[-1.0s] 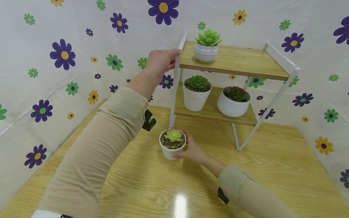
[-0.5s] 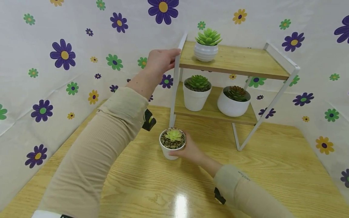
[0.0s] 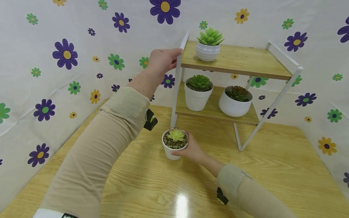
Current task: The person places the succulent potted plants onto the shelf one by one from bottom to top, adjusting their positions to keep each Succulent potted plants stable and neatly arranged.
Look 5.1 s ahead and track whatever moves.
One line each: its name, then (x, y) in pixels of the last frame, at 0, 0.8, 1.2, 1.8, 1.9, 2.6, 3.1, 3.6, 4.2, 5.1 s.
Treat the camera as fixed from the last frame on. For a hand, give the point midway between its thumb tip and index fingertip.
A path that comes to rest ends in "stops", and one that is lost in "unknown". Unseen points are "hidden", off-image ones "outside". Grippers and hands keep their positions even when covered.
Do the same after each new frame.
white pot with yellow-green succulent: (175, 145) (194, 144) (210, 139) (227, 136) (230, 134) (256, 116) (280, 86) (296, 56) (282, 39) (268, 45)
right hand: (172, 138) (190, 138) (206, 133) (222, 130) (224, 128) (249, 108) (273, 81) (289, 51) (272, 37) (256, 41)

